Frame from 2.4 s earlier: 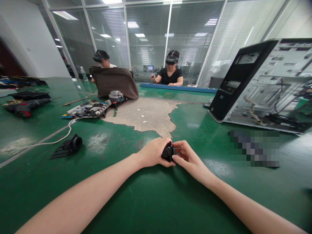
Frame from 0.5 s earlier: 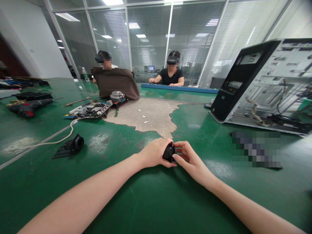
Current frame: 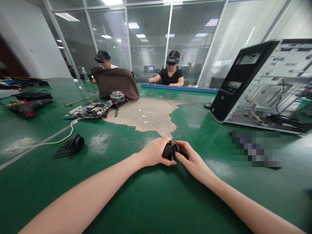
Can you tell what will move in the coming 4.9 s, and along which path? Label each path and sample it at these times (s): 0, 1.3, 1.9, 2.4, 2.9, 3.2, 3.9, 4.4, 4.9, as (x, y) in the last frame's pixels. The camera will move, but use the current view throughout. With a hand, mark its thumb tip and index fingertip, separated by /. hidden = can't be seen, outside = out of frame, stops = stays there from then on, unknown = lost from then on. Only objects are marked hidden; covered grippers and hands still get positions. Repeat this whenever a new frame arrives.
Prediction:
right hand: (176, 153)/(174, 145) (173, 159)/(174, 151) (173, 155)/(173, 149) (174, 150)/(172, 147) (174, 150)/(173, 149) (174, 151)/(173, 147) (173, 153)/(174, 149) (173, 157)/(174, 150) (173, 155)/(172, 150)

